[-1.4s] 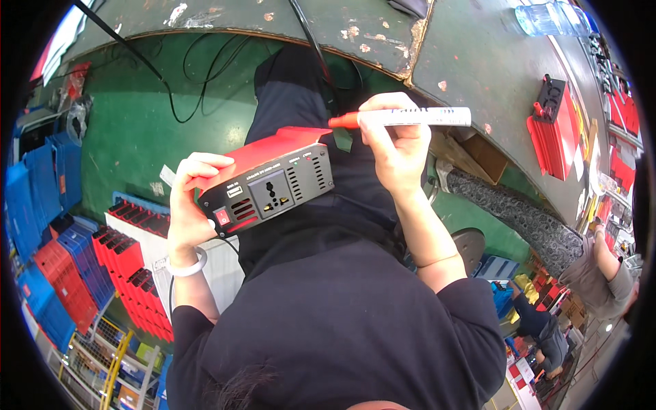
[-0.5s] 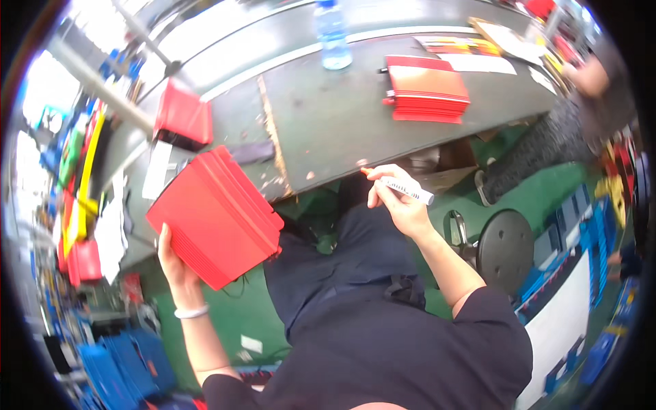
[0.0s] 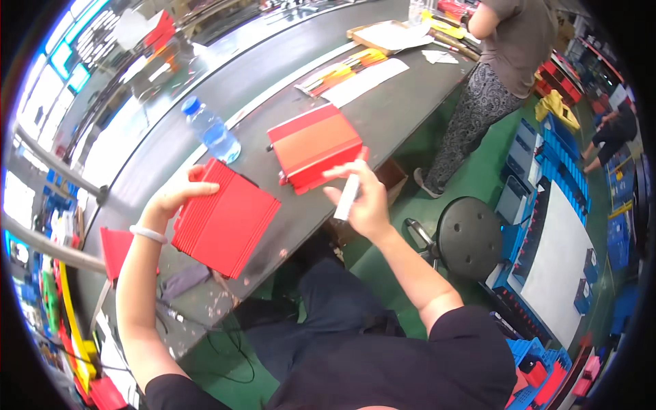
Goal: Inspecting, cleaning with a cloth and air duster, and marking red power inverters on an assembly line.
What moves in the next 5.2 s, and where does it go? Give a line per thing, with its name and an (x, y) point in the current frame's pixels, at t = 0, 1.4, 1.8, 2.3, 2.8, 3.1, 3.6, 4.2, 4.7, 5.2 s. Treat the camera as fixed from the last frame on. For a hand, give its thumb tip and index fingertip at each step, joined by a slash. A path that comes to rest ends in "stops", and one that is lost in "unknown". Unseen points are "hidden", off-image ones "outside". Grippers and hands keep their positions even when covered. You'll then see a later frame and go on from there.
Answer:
large red power inverter: (226, 218) (259, 185) stops
slim red power inverter: (116, 251) (116, 251) (116, 251) (116, 251) (131, 253) (121, 251) (214, 380) (238, 404) (235, 400) (252, 400)
red marker with white barrel: (350, 193) (268, 206) (169, 262) (166, 250) (163, 250) stops
black air duster gun: (160, 307) (160, 307) (160, 307) (160, 307) (160, 307) (160, 307) (160, 307) (157, 289) (171, 324) (260, 339)
left hand: (213, 188)/(215, 176) (226, 291)/(216, 300) (164, 349)/(137, 345) (149, 288)/(124, 292) (141, 315)/(136, 307) (140, 323)/(116, 321) (228, 401)/(197, 378) outside (257, 405)/outside (268, 405)/outside
right hand: (326, 190)/(335, 175) (266, 196)/(269, 187) (185, 241)/(179, 231) (171, 225)/(170, 221) (119, 242)/(125, 238) (114, 234)/(116, 231) (192, 374)/(189, 374) (170, 298)/(167, 279) (197, 343)/(182, 339) (276, 345)/(279, 337)

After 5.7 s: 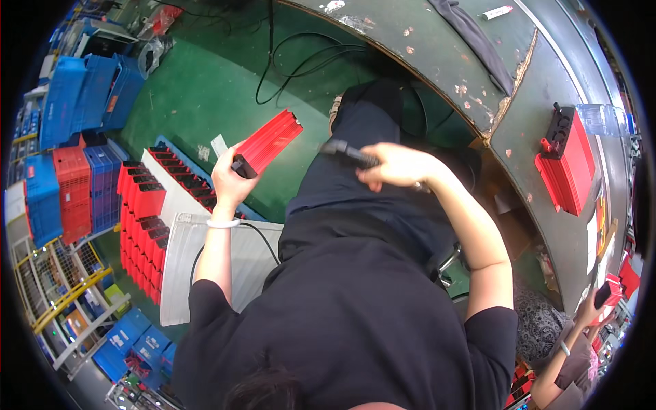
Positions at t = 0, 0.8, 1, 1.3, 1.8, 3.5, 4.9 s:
slim red power inverter: (268, 145) (263, 145) (262, 145) (257, 141) (239, 145) (238, 149) (370, 165)
gray cloth: (477, 43) (477, 43) (477, 43) (477, 43) (477, 43) (477, 43) (467, 189)
left hand: (262, 164)/(246, 145) (260, 166)/(242, 148) (261, 167)/(242, 150) (258, 166)/(236, 148) (207, 155)/(223, 153) (204, 155)/(222, 148) (345, 189)/(346, 149)
right hand: (362, 173)/(366, 171) (359, 186)/(361, 179) (353, 179)/(356, 175) (361, 186)/(363, 181) (370, 163)/(371, 150) (356, 173)/(350, 158) (488, 180)/(474, 174)

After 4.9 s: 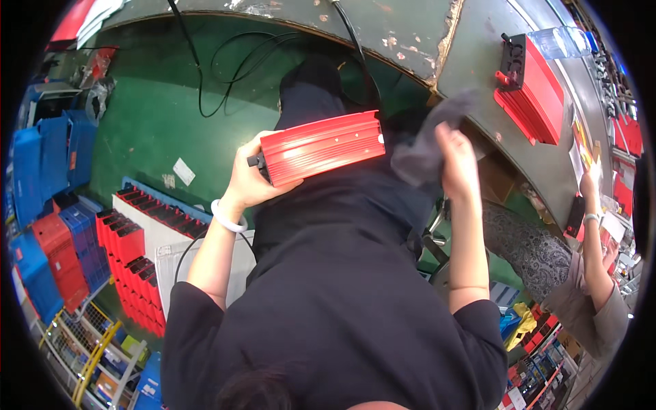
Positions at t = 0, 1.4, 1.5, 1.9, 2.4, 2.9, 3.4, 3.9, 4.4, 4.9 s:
gray cloth: (428, 146) (391, 133) (403, 129) (380, 136) (303, 199) (328, 162) (314, 172) (299, 174) (356, 135) (322, 172)
left hand: (301, 179)/(290, 139) (301, 182)/(287, 143) (301, 182)/(286, 143) (302, 182)/(287, 145) (299, 177)/(286, 141) (309, 176)/(294, 139) (308, 176)/(293, 136) (309, 170)/(297, 134) (314, 173)/(301, 133) (308, 164)/(301, 132)
right hand: (449, 130)/(432, 128) (400, 165)/(400, 154) (404, 165)/(405, 155) (387, 169)/(384, 156) (344, 212)/(339, 204) (342, 172)/(334, 155) (323, 183)/(308, 176) (316, 186)/(295, 174) (355, 137)/(355, 113) (325, 180)/(316, 167)

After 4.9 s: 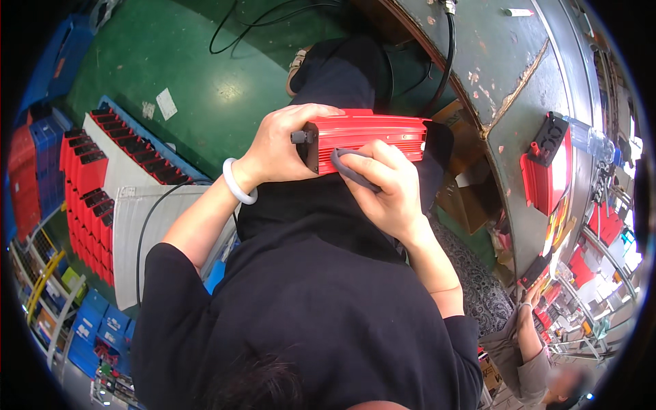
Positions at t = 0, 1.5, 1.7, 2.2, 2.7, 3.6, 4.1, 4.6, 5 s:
slim red power inverter: (361, 138) (366, 142) (368, 143) (366, 144) (368, 142) (370, 147) (364, 135) (347, 95) (369, 98)
gray cloth: (351, 169) (372, 178) (379, 193) (378, 177) (380, 175) (370, 183) (385, 178) (394, 175) (399, 174)
left hand: (328, 149)/(336, 115) (337, 160)/(342, 120) (341, 160)/(345, 121) (337, 161)/(341, 123) (340, 160)/(344, 122) (339, 165)/(343, 127) (334, 150)/(338, 109) (306, 91)/(313, 70) (348, 98)/(353, 69)
right hand: (347, 177)/(346, 161) (358, 178)/(375, 179) (359, 176)/(357, 167) (359, 186)/(347, 172) (361, 181)/(347, 170) (353, 190)/(342, 177) (368, 175)/(367, 163) (410, 162)/(407, 163) (416, 161)/(410, 152)

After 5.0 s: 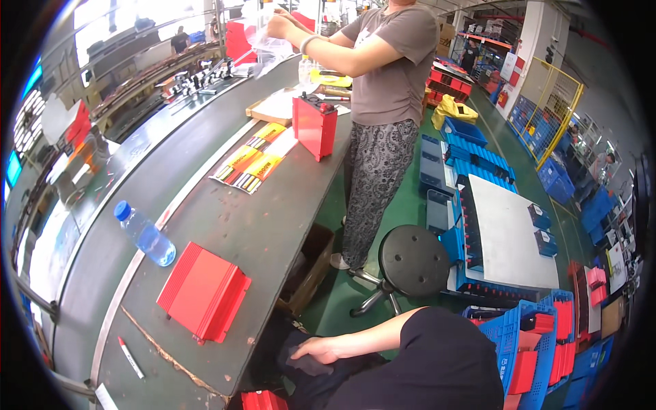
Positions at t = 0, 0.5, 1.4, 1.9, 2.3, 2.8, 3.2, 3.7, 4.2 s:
slim red power inverter: (264, 402) (264, 402) (263, 405) (261, 403) (260, 404) (258, 407) (261, 403) outside outside
gray cloth: (308, 364) (301, 370) (288, 354) (281, 361) (288, 368) (297, 380) (290, 392) outside outside
right hand: (289, 358)/(287, 361) (289, 363)/(286, 369) (292, 355)/(293, 347) (281, 361)/(279, 360) (282, 367)/(259, 354) (270, 372)/(274, 379) (283, 404)/(280, 398) outside outside

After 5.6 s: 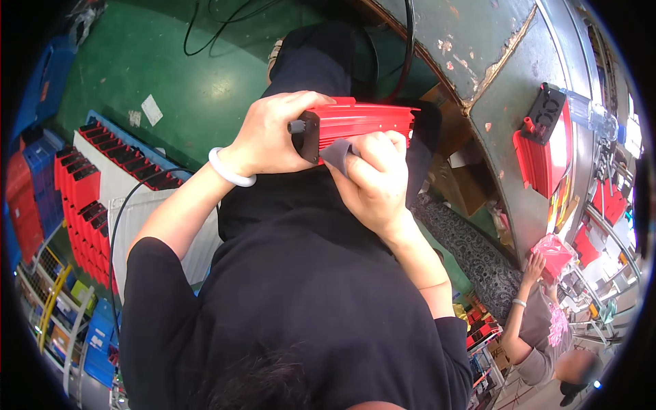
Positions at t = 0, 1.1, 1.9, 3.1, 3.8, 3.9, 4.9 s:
slim red power inverter: (356, 125) (356, 134) (356, 137) (338, 125) (335, 130) stops
gray cloth: (337, 155) (359, 166) (337, 188) (429, 155) (394, 145) (390, 143) (400, 150)
left hand: (321, 145)/(329, 104) (318, 151)/(330, 115) (312, 156)/(331, 122) (309, 149)/(313, 104) (309, 153)/(313, 108) stops
right hand: (331, 165)/(334, 160) (349, 176)/(357, 175) (343, 201)/(340, 195) (414, 155)/(423, 163) (389, 159)/(396, 153) (384, 159)/(390, 152) (391, 162)/(400, 163)

